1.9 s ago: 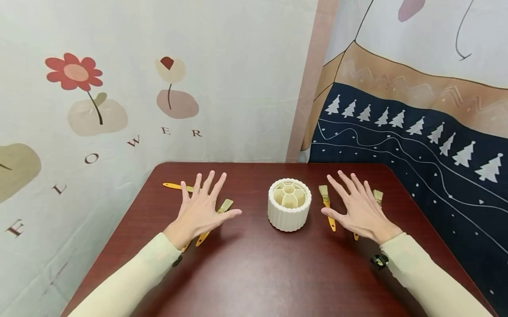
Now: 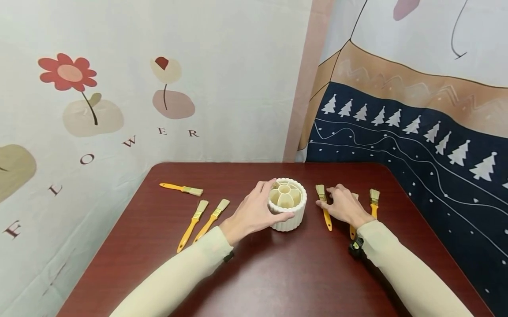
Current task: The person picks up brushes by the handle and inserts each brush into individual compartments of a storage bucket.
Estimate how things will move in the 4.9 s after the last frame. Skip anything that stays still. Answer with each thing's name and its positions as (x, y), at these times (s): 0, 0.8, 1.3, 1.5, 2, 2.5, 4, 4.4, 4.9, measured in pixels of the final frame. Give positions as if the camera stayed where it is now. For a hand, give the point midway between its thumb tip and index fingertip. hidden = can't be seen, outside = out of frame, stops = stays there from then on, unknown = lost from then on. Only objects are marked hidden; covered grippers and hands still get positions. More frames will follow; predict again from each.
white ribbed storage bucket: (287, 205) (273, 208) stops
yellow-handled paintbrush: (325, 207) (325, 207) (325, 206) (325, 205) (322, 198) (319, 191) (287, 194) (281, 202) (281, 207)
left hand: (278, 197) (263, 202) stops
right hand: (317, 198) (314, 201) (315, 199) (315, 196) (312, 188) (311, 181) (284, 191) (279, 203) (277, 210)

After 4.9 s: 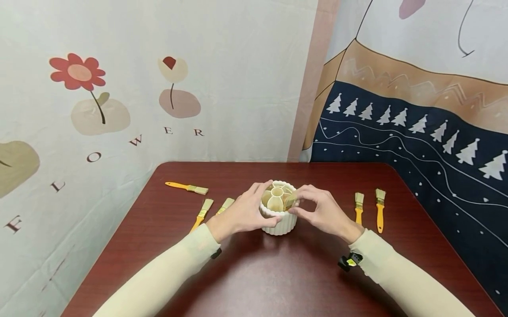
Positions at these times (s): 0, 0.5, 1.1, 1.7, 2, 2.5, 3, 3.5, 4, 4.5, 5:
yellow-handled paintbrush: (289, 201) (290, 205) (274, 206) stops
yellow-handled paintbrush: (359, 213) (359, 213) (359, 213) (359, 217) (360, 217) (360, 216) (360, 216) (358, 214) (357, 209) (354, 206) (349, 200)
right hand: (282, 208) (286, 204) (314, 189) (347, 198) (354, 205) (353, 208) (353, 208) (349, 207) (345, 200) (338, 194) (326, 193)

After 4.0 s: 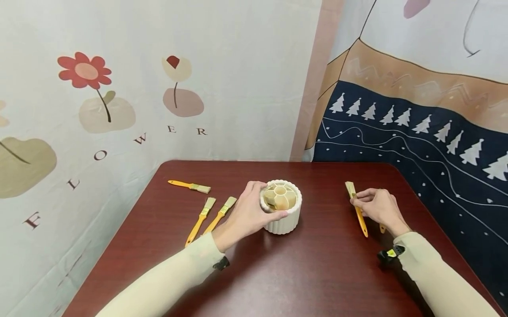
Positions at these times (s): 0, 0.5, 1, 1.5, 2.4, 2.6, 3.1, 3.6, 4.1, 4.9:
yellow-handled paintbrush: (357, 208) (352, 203) (340, 196) (326, 191) (307, 181) (304, 185) (299, 190) (292, 195) (288, 199) (284, 202)
right hand: (347, 200) (340, 193) (328, 192) (316, 187) (298, 179) (296, 182) (289, 188) (284, 198) (282, 205) (280, 208)

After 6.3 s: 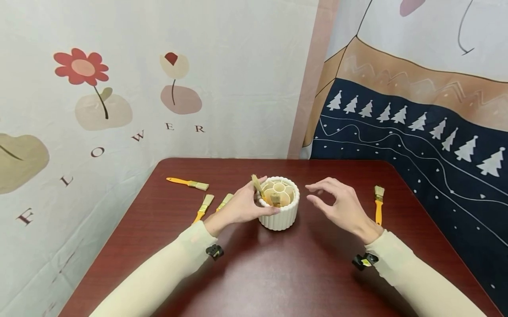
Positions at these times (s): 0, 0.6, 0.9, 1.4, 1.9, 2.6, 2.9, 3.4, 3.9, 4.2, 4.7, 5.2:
right hand: (301, 194) (325, 191) (334, 190) (351, 189) (367, 193) (372, 202) (374, 203) (370, 202) (368, 201) (368, 202) (368, 202) (364, 199)

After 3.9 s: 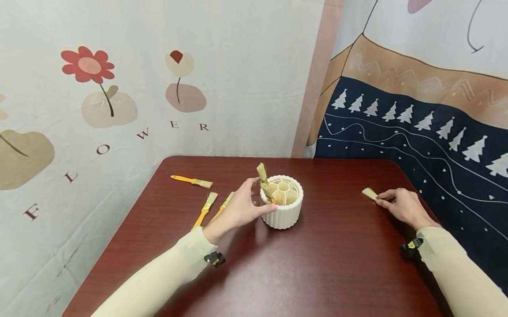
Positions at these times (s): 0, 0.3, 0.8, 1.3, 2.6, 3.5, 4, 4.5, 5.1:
yellow-handled paintbrush: (382, 203) (383, 203) (388, 207) (385, 204) (358, 189) (345, 189) (338, 188) (330, 186) (318, 186)
right hand: (372, 201) (372, 202) (372, 202) (369, 199) (346, 192) (335, 191) (330, 190) (322, 189) (312, 190)

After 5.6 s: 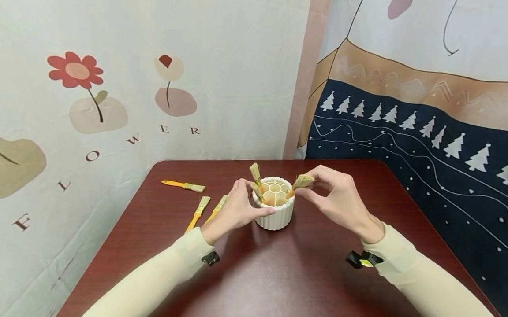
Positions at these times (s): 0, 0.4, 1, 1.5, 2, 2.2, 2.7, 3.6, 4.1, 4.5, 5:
yellow-handled paintbrush: (297, 187) (292, 191) (283, 194) (279, 196) (275, 187) (271, 179) stops
left hand: (257, 201) (257, 201) (257, 201) (257, 201) (256, 201) (257, 201) (256, 201) (217, 205) (210, 207) stops
right hand: (292, 191) (283, 195) (276, 201) (274, 204) (274, 201) (276, 198) (272, 194) stops

